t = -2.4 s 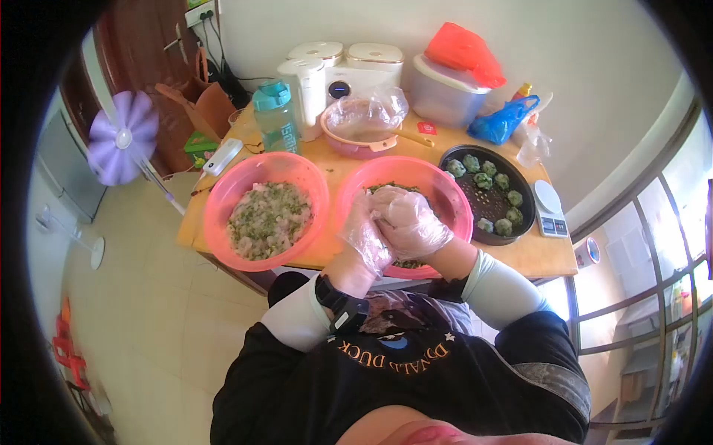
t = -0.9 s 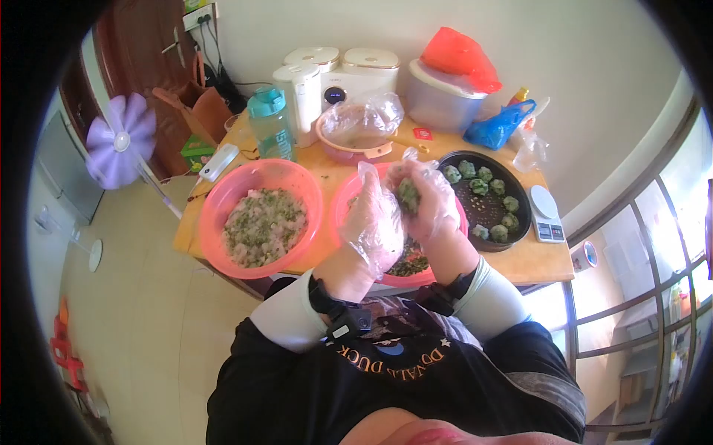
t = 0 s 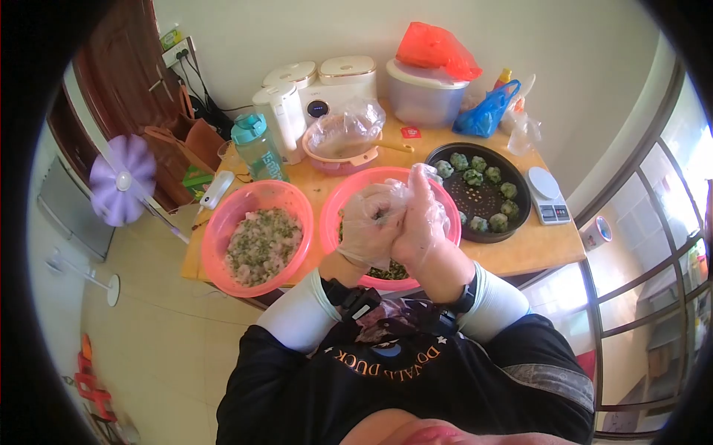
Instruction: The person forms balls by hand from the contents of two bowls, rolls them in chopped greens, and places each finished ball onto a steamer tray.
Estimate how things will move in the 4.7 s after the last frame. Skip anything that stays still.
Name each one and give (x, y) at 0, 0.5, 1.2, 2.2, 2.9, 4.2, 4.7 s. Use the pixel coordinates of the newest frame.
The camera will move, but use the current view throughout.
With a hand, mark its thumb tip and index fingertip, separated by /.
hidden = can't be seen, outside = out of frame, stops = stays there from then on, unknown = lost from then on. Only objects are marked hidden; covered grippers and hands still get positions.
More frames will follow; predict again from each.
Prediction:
green-flecked stuffed ball: (381, 215) (345, 210) hidden hidden (488, 156) (461, 187) (460, 188)
left hand: (404, 209)/(405, 205) (325, 185)/(343, 176) (344, 207)/(369, 195) (368, 180)/(390, 176) (468, 130)/(469, 135) (275, 210)/(279, 194) (280, 219)/(283, 204)
right hand: (421, 169)/(387, 178) (355, 183)/(350, 183) (340, 242)/(325, 226) (350, 235)/(334, 210) (495, 139)/(487, 138) (468, 194)/(462, 175) (450, 192)/(452, 184)

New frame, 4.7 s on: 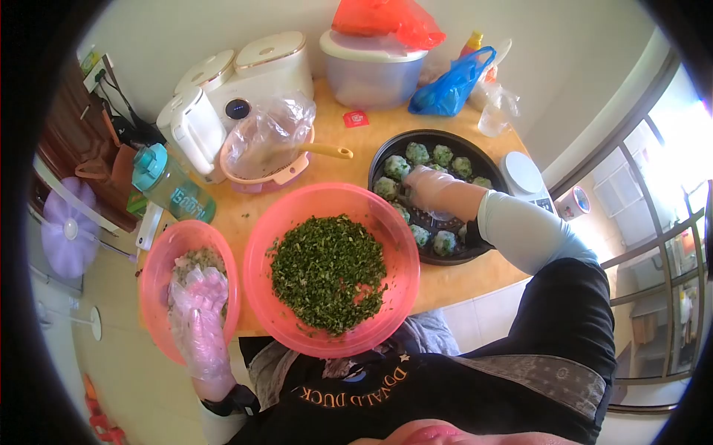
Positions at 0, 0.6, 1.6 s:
right hand: (407, 200)/(409, 186) (435, 155)/(438, 153) (440, 178)/(437, 170)

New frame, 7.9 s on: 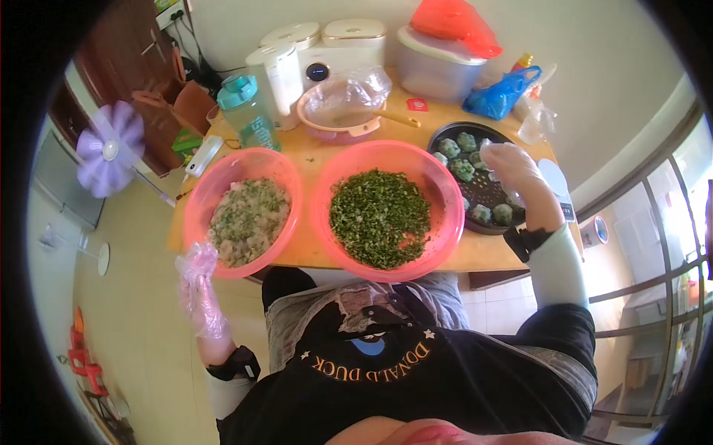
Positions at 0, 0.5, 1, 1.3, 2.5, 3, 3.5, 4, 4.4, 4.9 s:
right hand: (489, 166)/(492, 164) (479, 173)/(469, 167) (472, 169)/(465, 164) (472, 171)/(467, 166) (487, 160)/(482, 146) (413, 229)/(415, 227) (372, 259)/(375, 243) (375, 256)/(381, 242) (381, 255)/(386, 249) (384, 256)/(383, 249)

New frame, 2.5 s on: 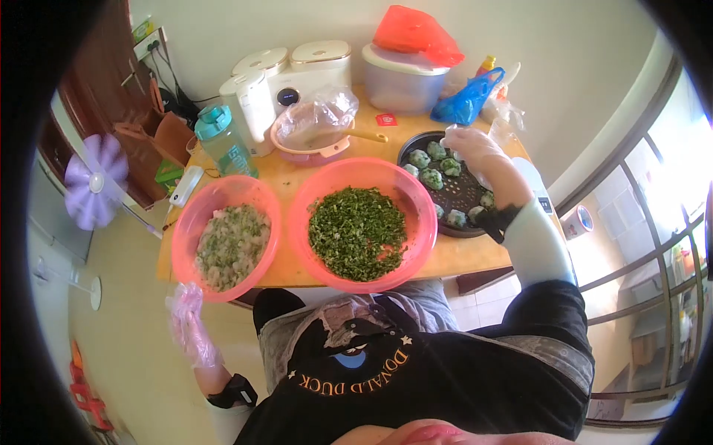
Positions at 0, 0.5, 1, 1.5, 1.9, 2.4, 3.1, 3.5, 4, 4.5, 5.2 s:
lump of pale vegetable mixture: hidden hidden hidden hidden hidden hidden (198, 206) (208, 248) (263, 246) (282, 250) (302, 240)
left hand: (190, 303)/(185, 284) (213, 261)/(211, 245) (239, 276)/(249, 248) (244, 277)/(255, 264) (239, 266)/(244, 257) (236, 264)/(243, 261) (176, 194)/(190, 187) (190, 229)/(198, 231) (245, 235)/(250, 217) (256, 227)/(279, 205) (280, 220)/(306, 195)
right hand: (454, 165)/(448, 152) (386, 239)/(388, 237) (351, 273)/(353, 257) (354, 269)/(360, 256) (360, 268)/(365, 262) (363, 269)/(362, 262) (353, 270)/(355, 251) (349, 271)/(352, 255) (290, 260)/(274, 250) (300, 262)/(285, 246) (278, 263)/(276, 196)

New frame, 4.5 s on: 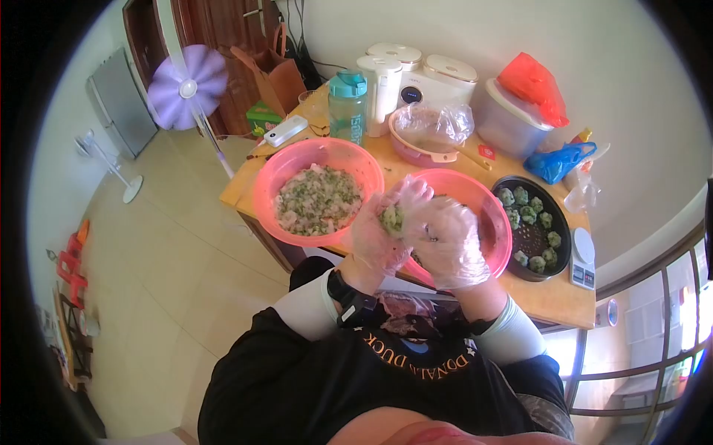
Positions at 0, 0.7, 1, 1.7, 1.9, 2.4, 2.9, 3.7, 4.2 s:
lump of pale vegetable mixture: (392, 219) (410, 219) (417, 219) (409, 219) (406, 219) (399, 220) (396, 218) (392, 215) (397, 212)
left hand: (378, 189)/(407, 181) (406, 193)/(437, 183) (401, 188)/(435, 177) (396, 194)/(428, 182) (396, 191)/(428, 179) (393, 193)/(424, 176) (400, 198)/(422, 184) (383, 190)/(413, 173) (387, 190)/(415, 180)
right hand: (414, 234)/(409, 215) (390, 228)/(416, 171) (437, 187)/(436, 160) (400, 269)/(403, 207) (407, 262)/(406, 212) (397, 281)/(407, 210) (393, 271)/(409, 194) (390, 282)/(401, 202) (397, 268)/(414, 193)

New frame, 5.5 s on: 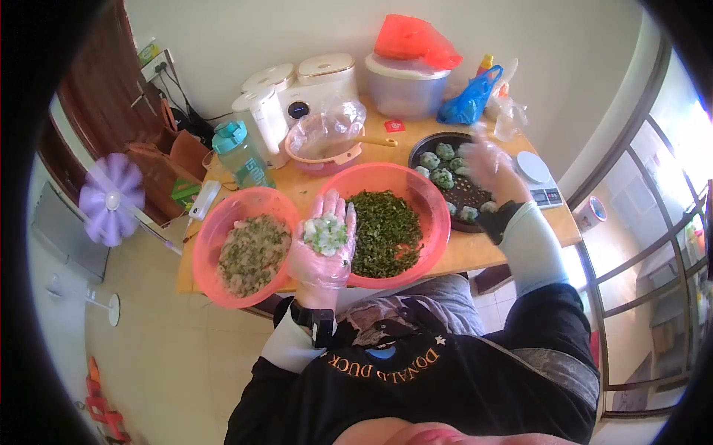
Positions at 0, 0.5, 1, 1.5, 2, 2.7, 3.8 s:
lump of pale vegetable mixture: (324, 235) (322, 235) (321, 236) (331, 232) (336, 225) (335, 223) (330, 224)
pinch of chopped greens: hidden hidden hidden (361, 207) (334, 221) stops
left hand: (303, 220)/(321, 195) (298, 220)/(316, 193) (295, 221)/(315, 195) (310, 217)/(323, 195) (327, 204)/(332, 188) (319, 202)/(325, 189) (314, 204)/(320, 191)
right hand: (463, 145)/(459, 154) (400, 215)/(396, 203) (389, 270)/(372, 264) (367, 214)/(357, 209) (345, 220)/(343, 216) (342, 234)/(341, 218) (356, 239)/(361, 235)

